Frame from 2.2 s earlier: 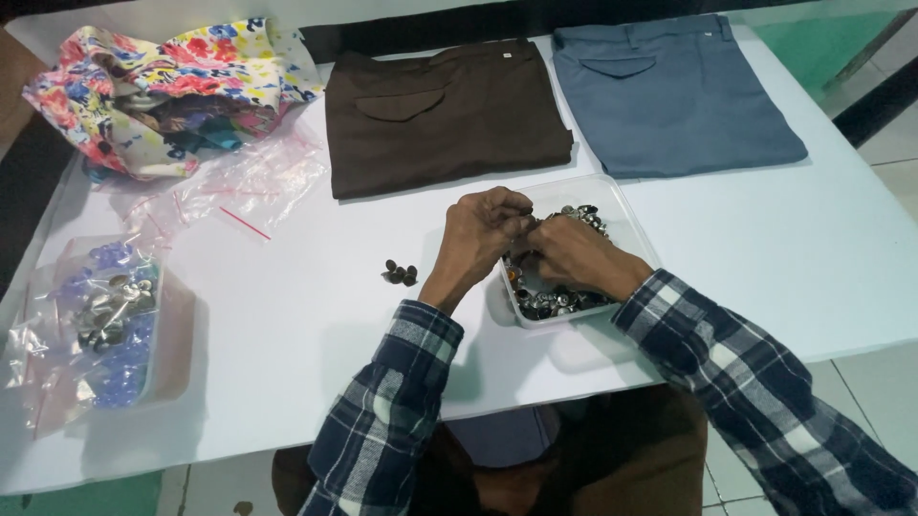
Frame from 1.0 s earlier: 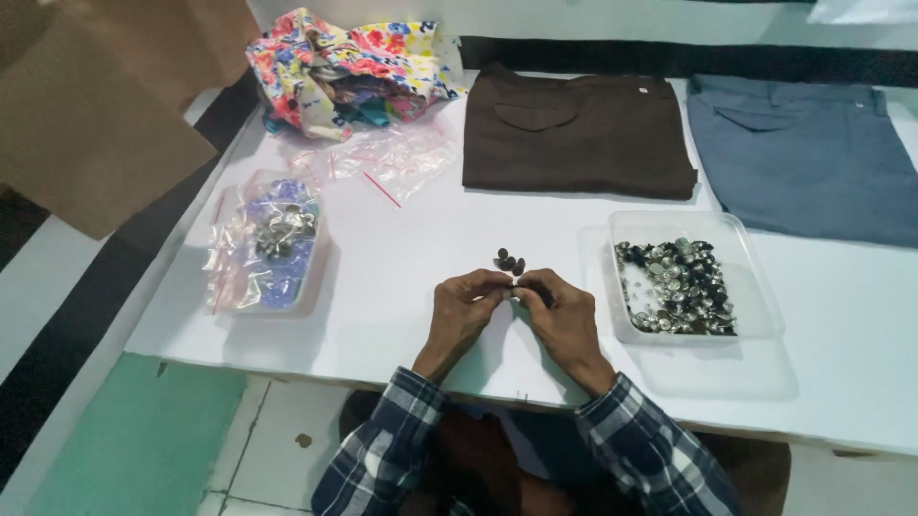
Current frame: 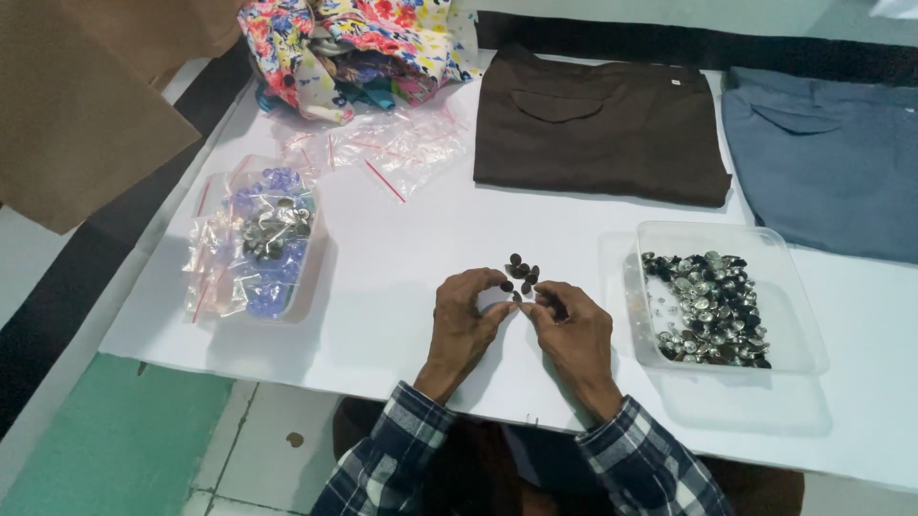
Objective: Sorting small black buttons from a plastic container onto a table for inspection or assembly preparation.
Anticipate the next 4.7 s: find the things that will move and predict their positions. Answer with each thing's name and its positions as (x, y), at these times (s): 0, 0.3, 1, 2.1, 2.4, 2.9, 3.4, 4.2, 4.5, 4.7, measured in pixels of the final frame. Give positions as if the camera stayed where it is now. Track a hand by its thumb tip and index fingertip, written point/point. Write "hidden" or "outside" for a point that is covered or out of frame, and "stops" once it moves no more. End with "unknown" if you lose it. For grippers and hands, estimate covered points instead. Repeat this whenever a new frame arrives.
left hand: (515, 301)/(508, 277) (510, 292)/(504, 272) (514, 294)/(508, 277) (511, 294)/(505, 276) (511, 294)/(511, 280) (511, 295)/(511, 280) (511, 295)/(510, 280) (493, 289)/(486, 287) (415, 205)/(414, 189) (376, 165)/(361, 137)
right hand: (525, 305)/(538, 287) (532, 300)/(542, 285) (533, 299)/(543, 286) (534, 301)/(542, 286) (533, 300)/(542, 283) (534, 299)/(542, 279) (532, 300)/(542, 276) (527, 301)/(531, 289) (459, 275)/(452, 259) (419, 205)/(411, 183)

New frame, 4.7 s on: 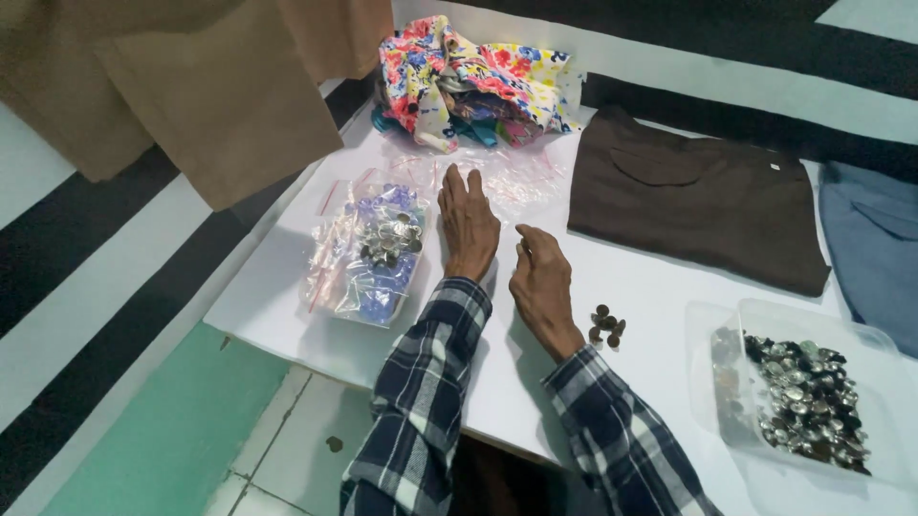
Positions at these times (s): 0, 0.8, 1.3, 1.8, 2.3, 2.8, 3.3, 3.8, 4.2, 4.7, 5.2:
small clear zip bag: hidden (486, 204) (501, 200) (552, 225) (605, 248) (618, 254) (619, 254) (631, 253) (632, 255) (646, 280) (656, 296)
left hand: (483, 202)/(476, 174) (490, 210)/(483, 199) (491, 190)/(491, 194) (562, 194)/(543, 186) (574, 219)/(566, 217) (595, 247)/(538, 227) (637, 270)/(628, 250) (615, 258)/(623, 252) (614, 258)/(624, 256) (652, 288)/(648, 268) (658, 310)/(680, 279)
right hand: (524, 246)/(518, 224) (510, 234)/(496, 206) (518, 212)/(516, 191) (564, 222)/(565, 218) (629, 238)/(619, 237) (634, 252)/(635, 250) (642, 264)/(635, 236) (658, 270)/(662, 245) (656, 281)/(635, 265) (663, 296)/(652, 283) (673, 296)/(663, 295)

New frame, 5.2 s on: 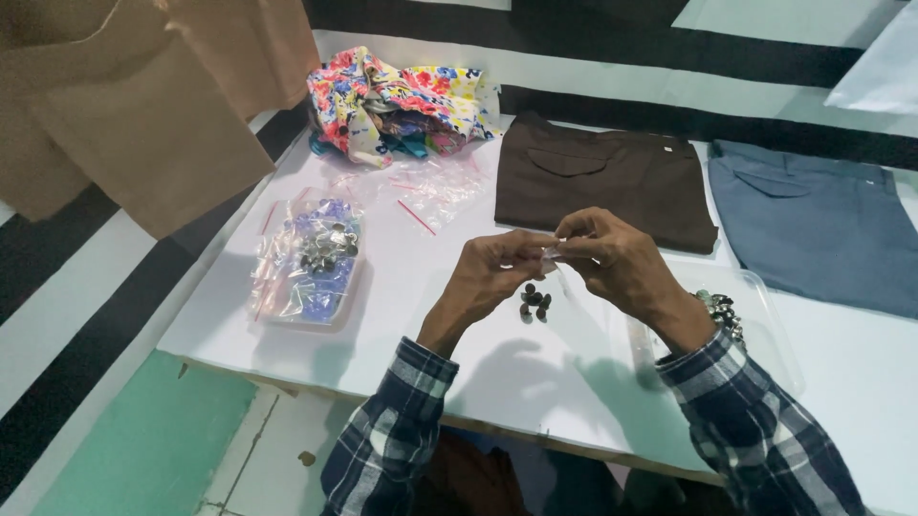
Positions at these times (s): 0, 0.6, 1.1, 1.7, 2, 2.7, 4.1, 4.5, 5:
small clear zip bag: (549, 261) (549, 282) (546, 295) (540, 315) (540, 312) (543, 320) (486, 310) stops
left hand: (550, 272)/(561, 242) (540, 296)/(545, 293) (524, 308)/(530, 309) (525, 313)/(537, 310) (508, 314)/(525, 310) (536, 325)/(549, 315) (484, 297)/(487, 294) (486, 302)/(488, 303) (495, 298)/(499, 290)
right hand: (566, 260)/(558, 260) (568, 275)/(563, 284) (556, 303)/(544, 301) (570, 316)/(548, 319) (574, 311)/(554, 317) (564, 316)/(544, 309) (556, 312)/(548, 290) (553, 308)/(543, 296) (558, 312)/(550, 306)

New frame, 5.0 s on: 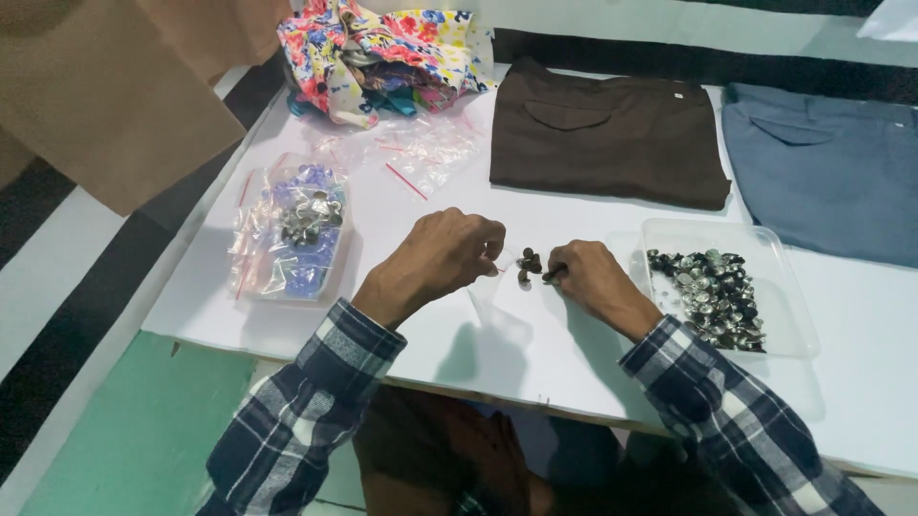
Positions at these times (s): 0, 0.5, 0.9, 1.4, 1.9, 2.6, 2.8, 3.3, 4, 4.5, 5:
small black metal button: (549, 275) (548, 249) (535, 244) hidden hidden hidden hidden hidden hidden hidden hidden
small black metal button: (538, 268) (538, 268) (538, 268) (538, 269) (521, 250) hidden hidden hidden hidden hidden hidden
small black metal button: (535, 259) (535, 259) (535, 259) (535, 259) (535, 259) (528, 262) (533, 260) (512, 245) hidden hidden hidden
small black metal button: (525, 264) (525, 264) (525, 264) (525, 264) (525, 264) (525, 264) (525, 264) (525, 264) (525, 264) (525, 263) (504, 238)
right hand: (559, 278)/(551, 272) (553, 250)/(546, 235) (542, 245)/(531, 231) (544, 276)/(535, 267) (535, 253)/(523, 245) (546, 264)/(523, 253) (547, 263)/(529, 255) (515, 250)/(505, 236) (535, 227)/(527, 211) (532, 256)/(521, 247) (509, 240)/(500, 223)

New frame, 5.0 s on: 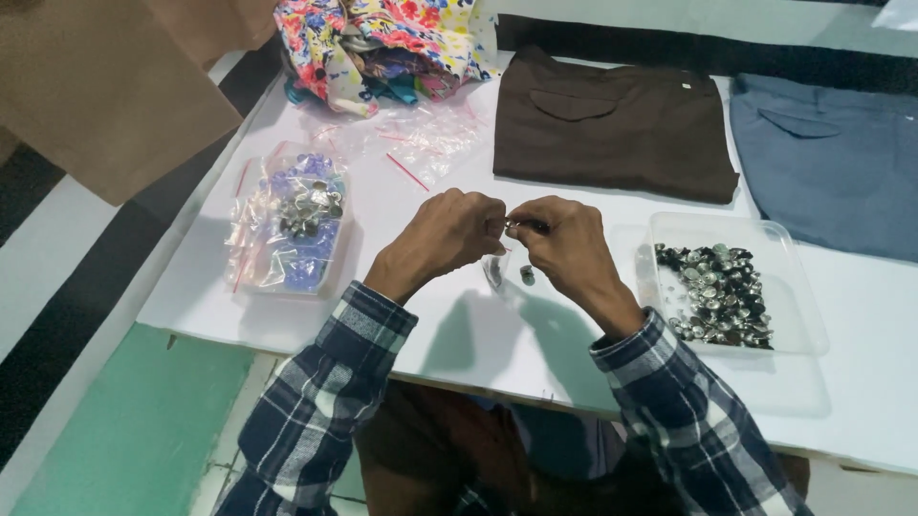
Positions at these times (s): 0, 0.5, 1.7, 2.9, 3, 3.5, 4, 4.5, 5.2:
small clear zip bag: (498, 262) (490, 257) (496, 258) (517, 257) (505, 260) (326, 159) (311, 171) stops
small black metal button: (528, 274) (532, 271) (514, 230) hidden hidden hidden hidden hidden hidden
left hand: (494, 246)/(496, 241) (482, 240)/(483, 239) (494, 241)/(496, 238) (515, 238)/(518, 226) (499, 236)/(505, 229) (272, 145)/(268, 143) (265, 166)/(250, 155) (250, 163)/(230, 147) (626, 226)/(641, 205)
right hand: (517, 230)/(508, 212) (535, 281)/(525, 262) (516, 231)/(502, 213) (523, 228)/(514, 228) (510, 228)/(502, 229) (325, 171)/(337, 156) (317, 157)/(328, 141) (327, 163)/(335, 146) (667, 238)/(652, 229)

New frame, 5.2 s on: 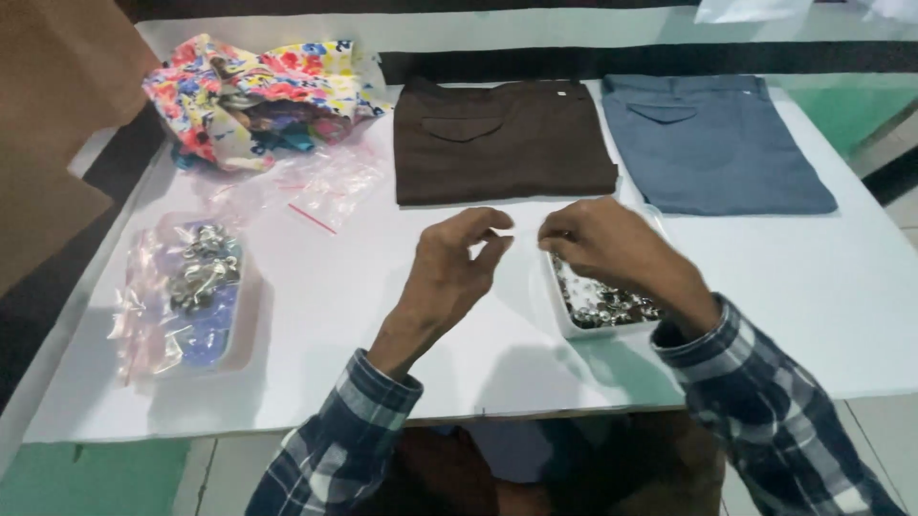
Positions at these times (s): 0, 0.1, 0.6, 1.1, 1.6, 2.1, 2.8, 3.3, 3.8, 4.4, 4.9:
left hand: (504, 241)/(511, 220) (556, 246)/(573, 227) (575, 247)/(582, 247) (595, 259)/(594, 254) (600, 255)/(607, 245) (593, 256)/(606, 246) (594, 221)/(609, 209) (594, 222)/(605, 213) (590, 233)/(604, 224) (590, 239)/(605, 212) (579, 232)/(602, 200)
right hand: (545, 244)/(535, 237) (607, 235)/(593, 228) (627, 261)/(621, 258) (627, 253)/(614, 247) (637, 261)/(620, 249) (628, 251)/(624, 259) (636, 271)/(616, 269) (630, 280)/(607, 272) (623, 254)/(608, 245) (592, 292)/(588, 281) (565, 316)/(586, 301)

